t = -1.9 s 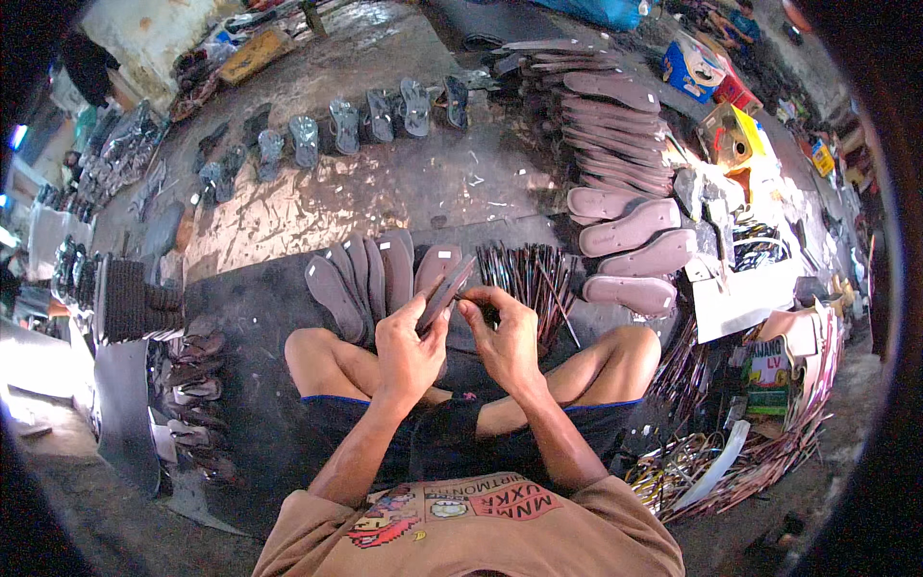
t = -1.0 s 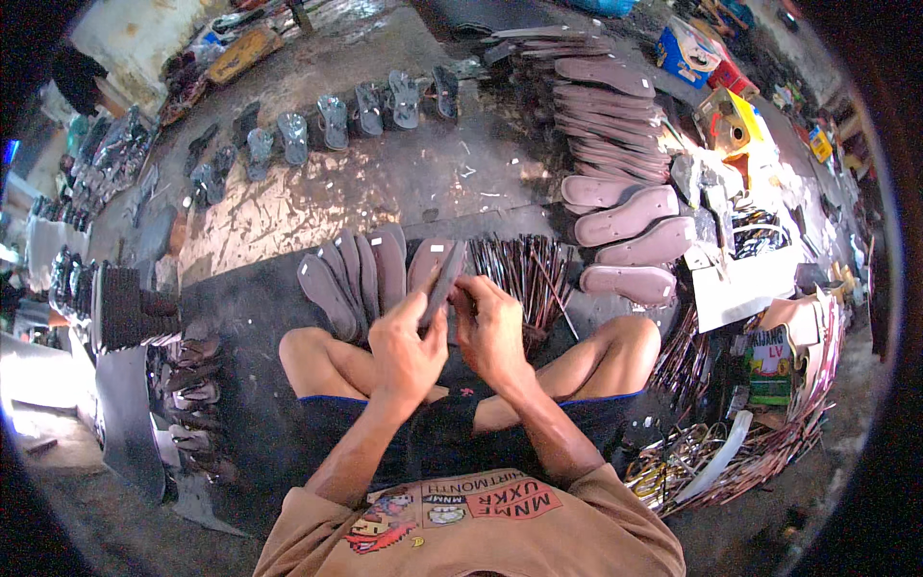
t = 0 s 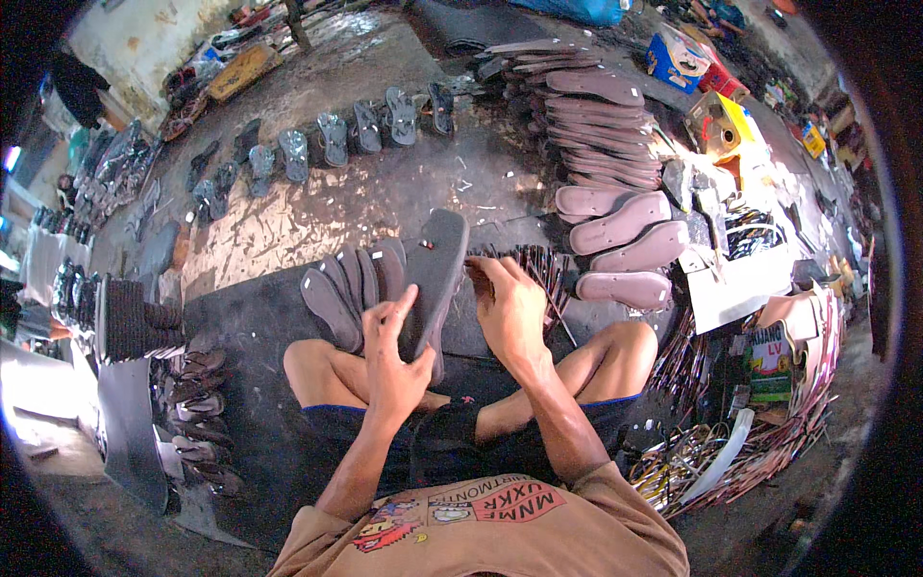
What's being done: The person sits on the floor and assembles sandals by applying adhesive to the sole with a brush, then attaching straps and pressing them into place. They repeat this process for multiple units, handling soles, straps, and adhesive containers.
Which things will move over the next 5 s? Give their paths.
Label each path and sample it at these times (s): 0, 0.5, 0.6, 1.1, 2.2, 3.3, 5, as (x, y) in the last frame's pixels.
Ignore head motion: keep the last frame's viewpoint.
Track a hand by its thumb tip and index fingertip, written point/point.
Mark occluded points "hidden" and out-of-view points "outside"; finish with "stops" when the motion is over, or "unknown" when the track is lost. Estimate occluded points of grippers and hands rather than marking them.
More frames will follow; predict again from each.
mauve sandal sole: (434, 286) (400, 257) (401, 257) (400, 252) (450, 274) (399, 298) (198, 341)
glossy brown sandal strap: (469, 267) (438, 207) (438, 198) (431, 204) (473, 228) (439, 287) hidden
left hand: (418, 343)/(406, 289) (400, 310)/(397, 289) (405, 311)/(403, 289) (413, 317)/(401, 294) (426, 324)/(429, 297) (414, 318)/(400, 299) (254, 312)/(254, 304)
right hand: (478, 276)/(475, 260) (450, 296)/(457, 289) (445, 298)/(454, 290) (440, 309)/(455, 303) (460, 323)/(446, 318) (443, 302)/(448, 289) (532, 259)/(535, 254)

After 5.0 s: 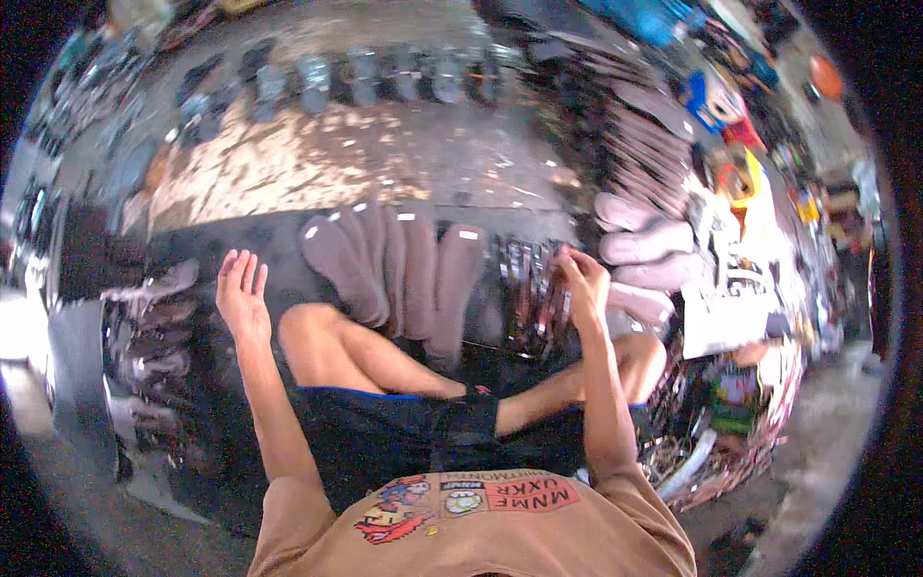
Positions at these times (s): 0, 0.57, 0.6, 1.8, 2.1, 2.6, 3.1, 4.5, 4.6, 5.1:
mauve sandal sole: (454, 293) (454, 293) (454, 293) (447, 295) (499, 311) (496, 307) (507, 302) (531, 313) (532, 311) (509, 280)
glossy brown sandal strap: (557, 267) (551, 304) (547, 308) (590, 324) (520, 292) (517, 312) (515, 303) hidden hidden (545, 274)
left hand: (244, 257)/(242, 247) (528, 297)/(531, 277) (525, 303)/(530, 282) (454, 264)/(438, 232) (492, 295)/(480, 266) (482, 325)/(484, 291) (492, 325)/(501, 286) (511, 331)/(541, 288) (512, 333)/(542, 289) (457, 344)/(478, 290)
right hand: (562, 258)/(563, 253) (568, 303)/(566, 293) (564, 307)/(565, 294) (523, 308)/(526, 293) (533, 300)/(537, 289) (504, 312)/(518, 302) (515, 311)/(520, 301) (529, 324)/(531, 312) (529, 326)/(528, 313) (550, 286)/(556, 267)

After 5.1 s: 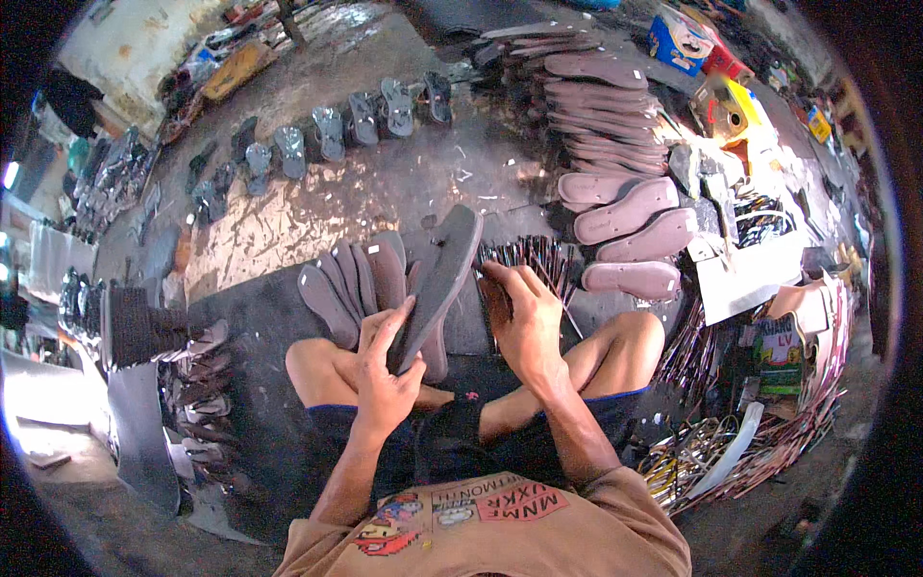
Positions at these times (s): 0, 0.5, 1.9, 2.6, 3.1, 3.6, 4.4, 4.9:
mauve sandal sole: (440, 286) (408, 268) (416, 250) (403, 261) (428, 277) (385, 277) (403, 299) (429, 305)
glossy brown sandal strap: (477, 271) (441, 224) (455, 206) (435, 192) (456, 227) (448, 290) (443, 278) (431, 283)
left hand: (412, 353)/(410, 301) (416, 334)/(402, 295) (428, 321)/(411, 293) (403, 306)/(401, 278) (406, 326)/(414, 296) (380, 288)/(363, 269) (414, 309)/(398, 281) (419, 325)/(414, 297)
right hand: (487, 281)/(487, 261) (460, 300)/(463, 301) (439, 309)/(442, 303) (475, 283)/(472, 269) (486, 303)/(494, 280) (459, 271)/(461, 252) (450, 287)/(456, 275) (456, 301)/(458, 276)

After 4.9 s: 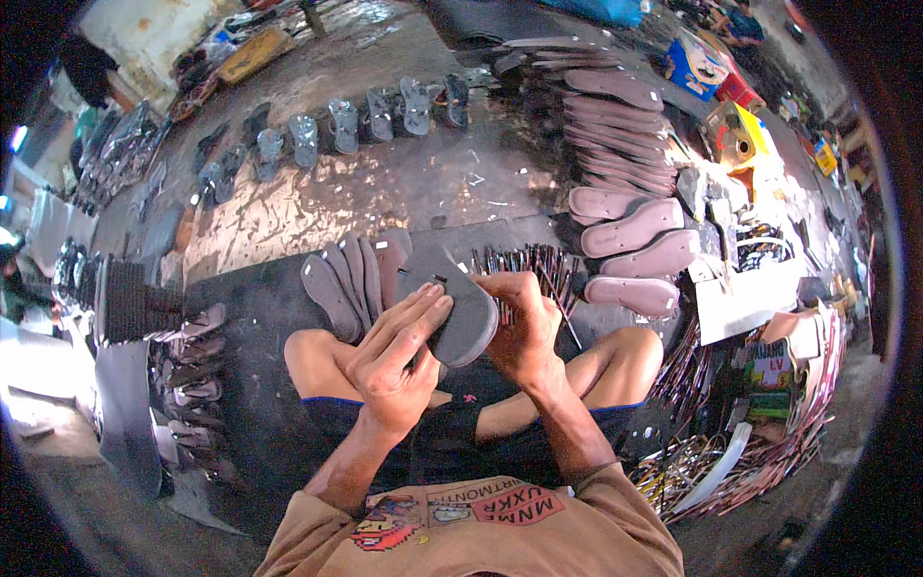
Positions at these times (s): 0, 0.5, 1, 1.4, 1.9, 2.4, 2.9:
mauve sandal sole: (450, 303) (402, 298) (246, 283) (200, 328) stops
glossy brown sandal strap: (448, 282) (436, 285) (251, 270) hidden hidden hidden hidden
glossy brown sandal strap: hidden hidden hidden hidden (474, 272) (449, 279) (418, 288)
left hand: (434, 322)/(434, 294) (378, 334)/(358, 315) (252, 329)/(256, 327) (209, 330)/(222, 325) (457, 273)/(457, 255) (359, 273)/(354, 258) (414, 300)/(409, 276)
right hand: (471, 302)/(478, 277) (475, 288)/(497, 238) (516, 263)/(531, 251) (528, 273)/(539, 265) (477, 289)/(478, 279) (468, 247)/(471, 246) (433, 305)/(430, 289)

